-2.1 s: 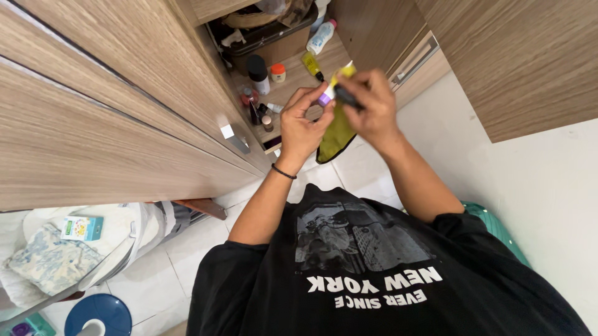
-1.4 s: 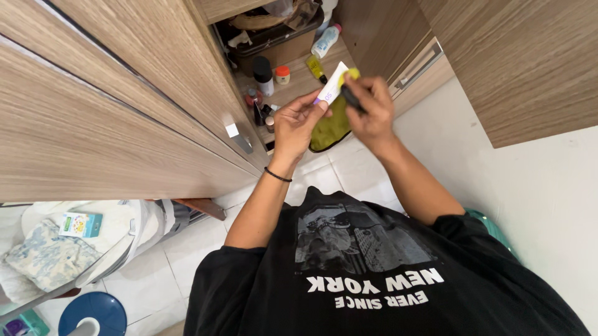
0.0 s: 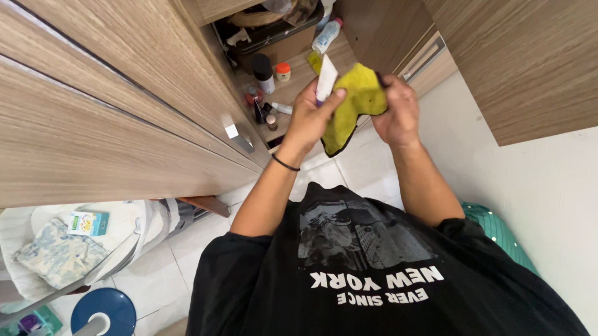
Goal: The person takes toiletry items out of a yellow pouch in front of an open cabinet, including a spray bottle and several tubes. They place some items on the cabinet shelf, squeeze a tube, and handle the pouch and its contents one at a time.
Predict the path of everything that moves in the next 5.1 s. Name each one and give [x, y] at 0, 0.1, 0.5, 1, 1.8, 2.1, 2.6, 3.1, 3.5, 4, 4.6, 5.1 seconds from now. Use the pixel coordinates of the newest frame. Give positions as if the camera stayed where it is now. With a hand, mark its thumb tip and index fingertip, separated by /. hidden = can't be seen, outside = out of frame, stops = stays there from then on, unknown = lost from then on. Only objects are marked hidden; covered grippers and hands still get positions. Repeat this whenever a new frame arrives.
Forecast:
white tube with purple cap: [326, 79] [315, 76] [279, 63] [294, 70] [350, 72] [352, 80] [359, 83] [357, 77] [352, 75] stops
yellow and dark grey cloth: [352, 103] [348, 101] [316, 97] [362, 96] [355, 94] [362, 103] [361, 106] [346, 122] [356, 111] [354, 100] [359, 108] [353, 111]
left hand: [341, 90]/[341, 80] [333, 86]/[335, 82] [291, 85]/[306, 81] [299, 91]/[301, 73] [340, 86]/[340, 65] [348, 106]/[352, 66] [361, 119]/[359, 71] [352, 115]/[346, 78] [349, 108]/[335, 58] [347, 105]/[330, 57] [347, 105]/[331, 61] [341, 106]/[333, 61]
right hand: [392, 91]/[379, 81] [411, 85]/[390, 82] [343, 124]/[338, 105] [412, 73]/[406, 75] [365, 90]/[364, 78] [359, 93]/[367, 79] [369, 104]/[367, 87] [361, 106]/[360, 93] [363, 88]/[363, 76] [361, 91]/[353, 81] [367, 86]/[360, 78] [360, 98]/[352, 92]

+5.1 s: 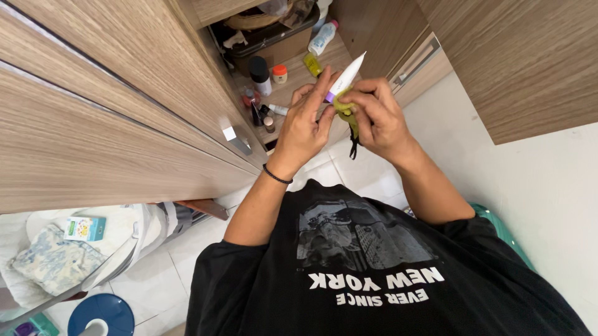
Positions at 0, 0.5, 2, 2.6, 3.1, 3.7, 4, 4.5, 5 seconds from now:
white tube with purple cap: [346, 77] [346, 77] [347, 74] [347, 74] [349, 69] [349, 73] [336, 82] [328, 87] [326, 88]
left hand: [337, 108]/[328, 64] [342, 108]/[330, 65] [339, 108]/[334, 74] [334, 104]/[332, 75] [330, 101]/[335, 75] [339, 105]/[335, 71] [337, 103]/[327, 67] [332, 100]/[333, 70] [329, 99]/[333, 68]
right hand: [356, 100]/[347, 94] [362, 91]/[355, 81] [368, 82]/[361, 71] [366, 86]/[362, 73] [360, 95]/[354, 81] [357, 95]/[352, 80] [356, 83]/[353, 68] [354, 85]/[348, 72] [350, 84]/[348, 72]

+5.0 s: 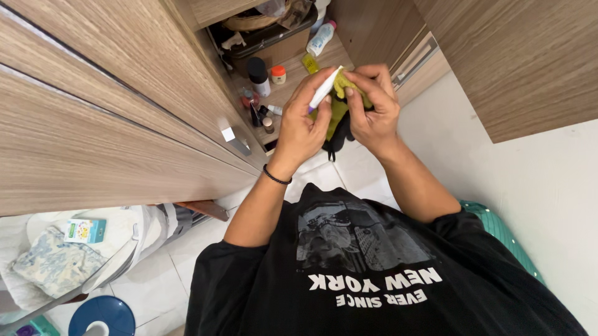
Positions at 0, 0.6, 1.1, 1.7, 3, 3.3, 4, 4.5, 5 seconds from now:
white tube with purple cap: [323, 89] [330, 99] [327, 103] [326, 101] [320, 80] [341, 98] [336, 88] [339, 93] [320, 79]
yellow and dark grey cloth: [340, 110] [354, 107] [350, 121] [344, 124] [358, 95] [360, 107] [342, 115] [360, 89] [359, 97]
left hand: [327, 99]/[330, 69] [331, 105]/[330, 86] [332, 107]/[331, 92] [330, 105]/[330, 88] [323, 95]/[324, 80] [323, 86]/[341, 78] [321, 89]/[342, 77] [321, 87]/[349, 84] [315, 94]/[312, 66]
right hand: [347, 85]/[345, 72] [360, 91]/[356, 78] [351, 95]/[347, 85] [350, 100]/[346, 87] [396, 68]/[379, 65] [362, 89]/[375, 78] [333, 111]/[334, 102] [359, 80]/[368, 74] [403, 74]/[393, 70]

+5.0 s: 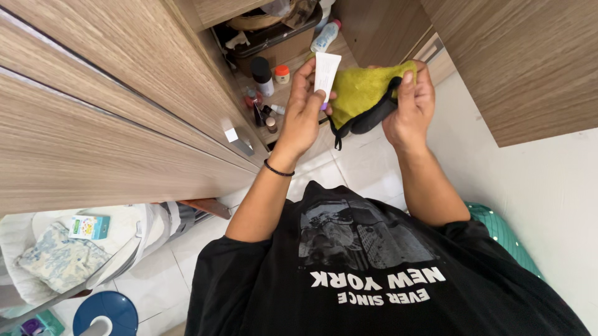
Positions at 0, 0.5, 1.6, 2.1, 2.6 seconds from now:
white tube with purple cap: [325, 78] [327, 88] [300, 78] [351, 96] [340, 99]
yellow and dark grey cloth: [364, 96] [366, 104] [362, 111] [364, 113] [354, 118]
left hand: [320, 93]/[317, 64] [343, 100]/[338, 80] [317, 91]/[316, 81] [354, 112]/[347, 63] [344, 132]/[339, 70]
right hand: [410, 74]/[399, 70] [435, 75]/[409, 77] [384, 83]/[374, 85] [363, 108]/[365, 99] [346, 119]/[351, 97]

